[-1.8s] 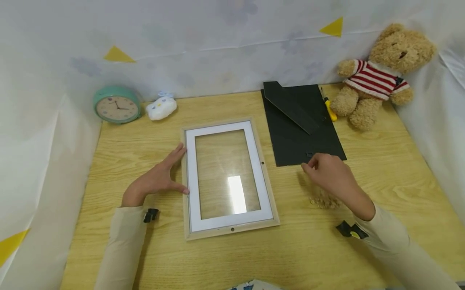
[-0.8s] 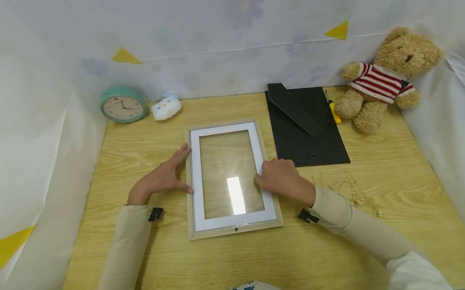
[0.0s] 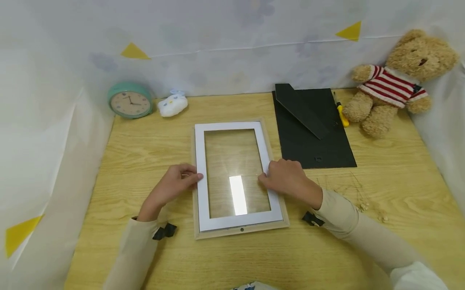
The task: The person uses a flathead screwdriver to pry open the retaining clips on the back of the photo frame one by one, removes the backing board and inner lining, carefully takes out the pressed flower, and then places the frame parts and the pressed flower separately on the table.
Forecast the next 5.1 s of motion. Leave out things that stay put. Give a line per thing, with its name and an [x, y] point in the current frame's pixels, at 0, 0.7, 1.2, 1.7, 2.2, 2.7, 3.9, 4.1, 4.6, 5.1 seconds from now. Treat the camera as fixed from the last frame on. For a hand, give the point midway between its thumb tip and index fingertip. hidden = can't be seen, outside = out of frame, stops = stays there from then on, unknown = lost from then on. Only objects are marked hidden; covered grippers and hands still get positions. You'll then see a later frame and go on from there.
white paper mat border: [237, 173] [189, 166] [147, 168] [143, 172] stops
light wooden photo frame: [238, 176] [238, 176] [238, 176] [238, 176] [238, 176] [238, 176] [239, 179] [238, 181] [243, 185] [246, 191]
clear plastic sheet: hidden [236, 176] [236, 176] [236, 176] [236, 176] [236, 176] [239, 179] [239, 181] [242, 186] [245, 190]
left hand: [202, 175] [155, 169] [112, 168] [114, 173] [115, 173] [117, 173] [189, 164] [196, 165] [201, 169] [203, 174]
right hand: [273, 178] [281, 180] [281, 180] [281, 180] [281, 180] [281, 179] [284, 186] [284, 188] [288, 191] [290, 195]

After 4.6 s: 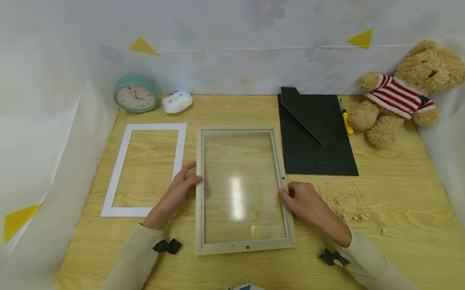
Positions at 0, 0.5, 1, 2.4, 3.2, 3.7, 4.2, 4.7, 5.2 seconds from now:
light wooden photo frame: [243, 187] [245, 193] [246, 202] [247, 209] [248, 211] [248, 217] stops
clear plastic sheet: [242, 187] [245, 192] [244, 199] [245, 202] [234, 165] [240, 134] [237, 125] stops
left hand: [202, 168] [204, 174] [209, 187] [212, 193] [191, 171] [201, 144] [218, 141] [226, 136] [228, 139]
right hand: [288, 195] [289, 200] [291, 210] [292, 220] [294, 221] [294, 226] stops

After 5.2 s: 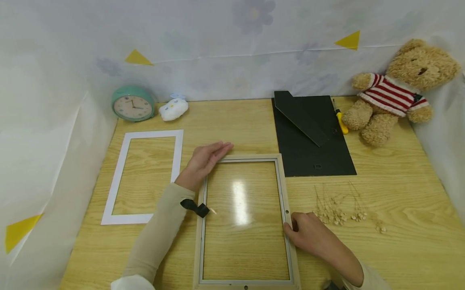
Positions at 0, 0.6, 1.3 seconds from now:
right hand: [292, 229] [292, 229] [277, 211]

